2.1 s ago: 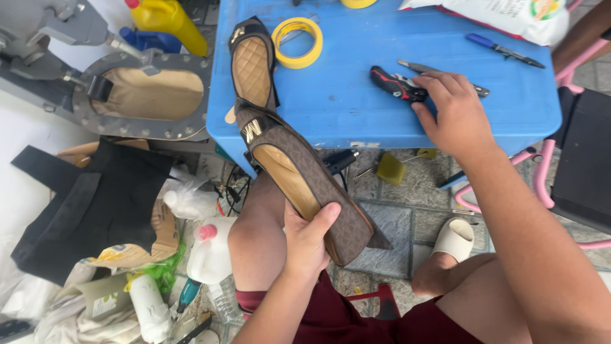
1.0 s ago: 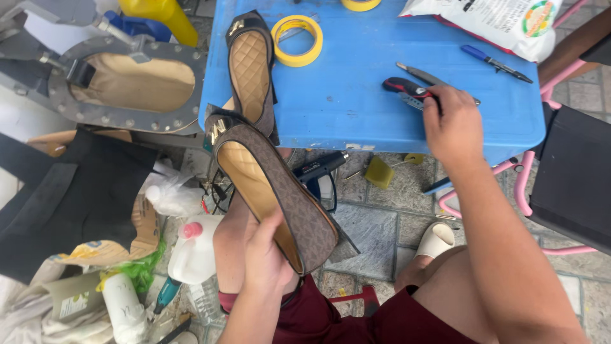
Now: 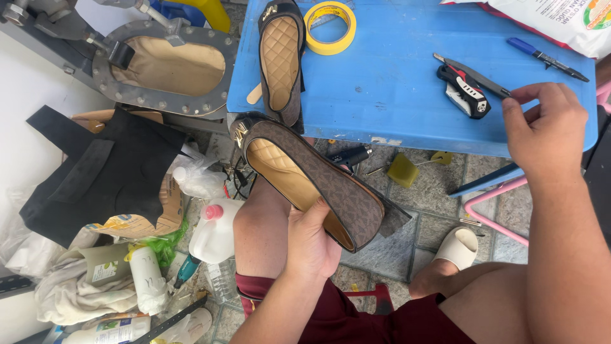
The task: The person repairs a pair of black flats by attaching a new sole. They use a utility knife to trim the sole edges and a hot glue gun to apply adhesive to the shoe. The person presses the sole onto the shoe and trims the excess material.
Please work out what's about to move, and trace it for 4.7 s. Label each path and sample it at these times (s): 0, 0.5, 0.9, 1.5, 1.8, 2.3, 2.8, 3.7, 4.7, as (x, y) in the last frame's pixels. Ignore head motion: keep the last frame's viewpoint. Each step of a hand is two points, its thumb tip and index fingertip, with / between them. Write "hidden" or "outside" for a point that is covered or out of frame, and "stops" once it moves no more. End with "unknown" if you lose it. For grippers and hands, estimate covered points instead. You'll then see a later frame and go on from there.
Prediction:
brown MK flat shoe with black toe: (310, 182) (300, 188) (284, 181) (364, 175) (390, 180) (364, 198) (395, 219) (376, 190) (392, 207)
black and red folding utility knife: (464, 91) (464, 91) (467, 92) (448, 178) (454, 203) (439, 208) (443, 206) (439, 217) (473, 268)
left hand: (326, 195)/(325, 176) (326, 208)/(321, 186) (334, 213)/(321, 190) (379, 199)/(388, 164) (407, 207)/(413, 193) (401, 214)/(399, 192) (410, 239)/(409, 229) (383, 213)/(384, 203) (404, 241)/(406, 218)
right hand: (512, 104)/(521, 102) (549, 99)/(554, 91) (461, 112)/(476, 81) (467, 179)/(459, 171) (453, 207)/(453, 195) (456, 217)/(441, 203) (454, 209)/(443, 196) (444, 223)/(441, 222) (456, 268)/(454, 238)

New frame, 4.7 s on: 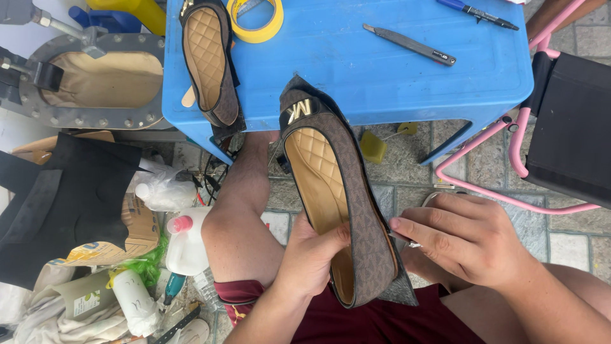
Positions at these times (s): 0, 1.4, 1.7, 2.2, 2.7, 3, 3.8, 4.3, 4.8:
brown MK flat shoe with black toe: (339, 193) (342, 195) (345, 197) (347, 201) (342, 192) (350, 190) (351, 193) (349, 198) (349, 203)
left hand: (354, 225)/(356, 201) (369, 235)/(372, 213) (370, 236)/(373, 212) (372, 238)/(375, 216) (362, 228)/(366, 203) (366, 230)/(368, 203) (373, 235)/(375, 211) (375, 239)/(377, 215) (378, 239)/(378, 216)
right hand: (405, 242)/(394, 214) (392, 229)/(395, 215) (394, 231)/(398, 217) (395, 236)/(399, 218) (419, 251)/(393, 213) (428, 254)/(398, 224) (418, 264)/(394, 226) stops

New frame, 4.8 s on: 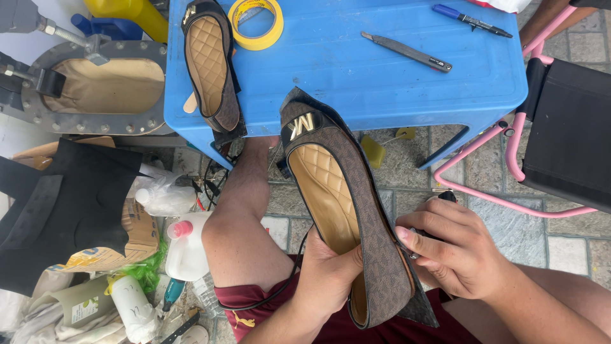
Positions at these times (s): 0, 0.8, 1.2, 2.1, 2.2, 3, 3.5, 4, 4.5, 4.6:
brown MK flat shoe with black toe: (347, 207) (346, 211) (345, 211) (345, 212) (346, 212) (346, 194) (347, 198) (350, 203) (346, 197) (346, 194)
black and red folding utility knife: (421, 237) (422, 238) (422, 238) (423, 236) (423, 236) (417, 225) (420, 230) (423, 227) (415, 221) (403, 223)
left hand: (377, 243)/(376, 220) (380, 249)/(380, 227) (380, 249)/(377, 228) (382, 251)/(378, 230) (382, 251)/(378, 229) (361, 227)/(365, 205) (360, 222)/(365, 203) (366, 224)/(370, 204) (363, 214)/(368, 200) (360, 209)/(361, 195)
right hand: (414, 264)/(394, 228) (415, 266)/(395, 229) (412, 266)/(394, 228) (408, 263)/(394, 226) (408, 263)/(394, 226) (401, 244)/(386, 209) (402, 257)/(391, 220) (406, 255)/(396, 217) (399, 237)/(389, 206) (393, 235)/(383, 205)

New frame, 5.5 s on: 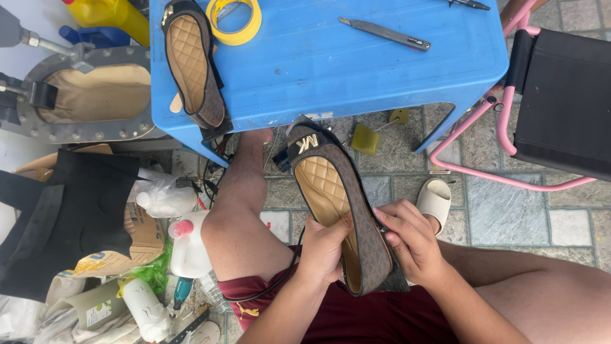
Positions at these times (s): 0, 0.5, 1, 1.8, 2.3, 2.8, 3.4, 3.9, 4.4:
brown MK flat shoe with black toe: (340, 206) (343, 212) (343, 212) (344, 208) (349, 211) (351, 214) (357, 211) (353, 219) (356, 222)
black and red folding utility knife: (392, 227) (395, 227) (396, 231) (397, 229) (401, 228) (401, 226) (405, 229) (404, 226) (407, 224)
left hand: (352, 214)/(353, 198) (354, 221)/(354, 205) (358, 225)/(358, 207) (358, 222)/(357, 201) (364, 224)/(364, 206) (368, 229)/(364, 206) (358, 217)/(357, 194) (364, 209)/(354, 186) (363, 213)/(355, 191)
right hand: (381, 234)/(374, 210) (384, 238)/(377, 212) (385, 240)/(379, 214) (384, 239)/(379, 211) (384, 239)/(383, 210) (384, 238)/(385, 208) (391, 230)/(391, 205) (392, 235)/(387, 207) (391, 236)/(386, 206)

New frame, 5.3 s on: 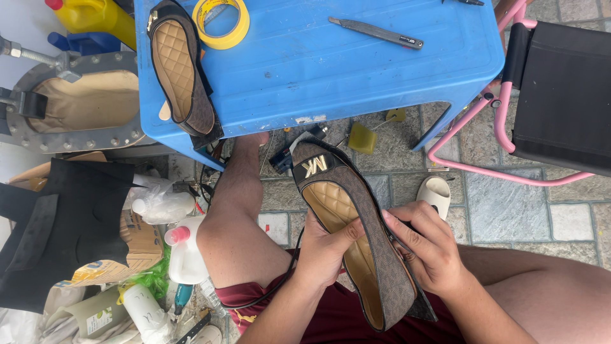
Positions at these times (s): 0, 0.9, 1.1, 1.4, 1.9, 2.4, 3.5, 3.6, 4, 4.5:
brown MK flat shoe with black toe: (354, 232) (356, 237) (357, 237) (357, 239) (359, 241) (361, 242) (358, 239) (360, 242) (366, 246) (368, 248)
black and red folding utility knife: (407, 229) (410, 230) (410, 230) (412, 230) (414, 230) (415, 230) (410, 229) (411, 228) (420, 230) (420, 231)
left hand: (360, 223)/(349, 198) (364, 230)/(352, 204) (364, 232)/(353, 205) (368, 233)/(357, 206) (368, 235)/(358, 210) (370, 237)/(359, 210) (358, 215)/(346, 193) (360, 218)/(346, 195) (367, 223)/(352, 199) (369, 224)/(354, 200)
right hand: (389, 241)/(383, 211) (391, 245)/(382, 212) (392, 247)/(384, 212) (394, 247)/(385, 213) (394, 244)/(386, 211) (396, 241)/(387, 209) (392, 240)/(384, 210) (394, 242)/(387, 212) (399, 247)/(391, 215) (400, 247)/(394, 214)

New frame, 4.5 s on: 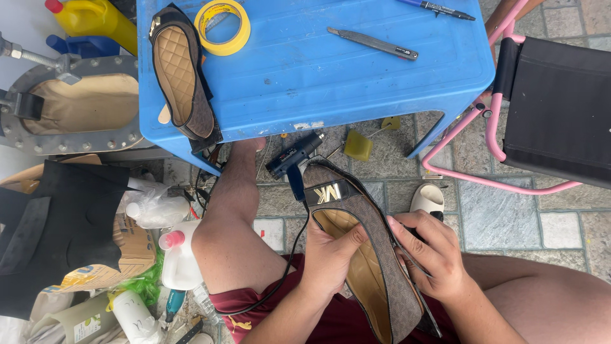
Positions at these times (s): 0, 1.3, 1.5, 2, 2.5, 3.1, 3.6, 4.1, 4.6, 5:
black and red folding utility knife: (413, 235) (417, 239) (418, 238) (420, 238) (407, 246) (408, 250) stops
left hand: (364, 228)/(350, 204) (366, 232)/(359, 211) (367, 233)/(359, 212) (368, 237)/(357, 210) (361, 224)/(350, 202) (364, 229)/(354, 210) (361, 224)/(348, 205) (365, 230)/(351, 208) (370, 234)/(359, 213) (366, 231)/(360, 211)

